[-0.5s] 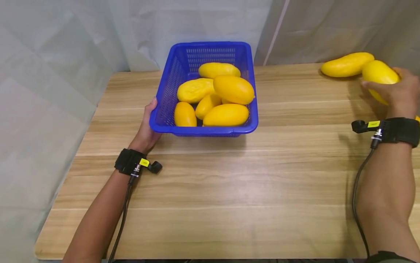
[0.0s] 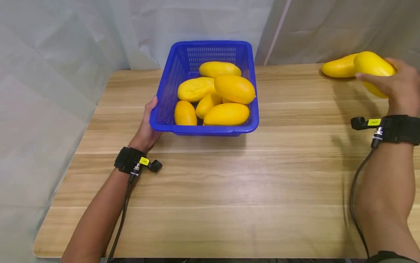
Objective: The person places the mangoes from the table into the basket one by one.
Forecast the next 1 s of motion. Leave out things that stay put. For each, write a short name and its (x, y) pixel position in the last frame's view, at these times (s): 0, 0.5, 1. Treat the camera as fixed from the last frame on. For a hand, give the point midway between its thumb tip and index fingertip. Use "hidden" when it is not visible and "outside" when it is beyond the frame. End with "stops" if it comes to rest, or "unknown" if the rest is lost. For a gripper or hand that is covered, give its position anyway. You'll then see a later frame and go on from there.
long yellow mango: (376, 72) (356, 59) hidden
right hand: (368, 65) (346, 57) unknown

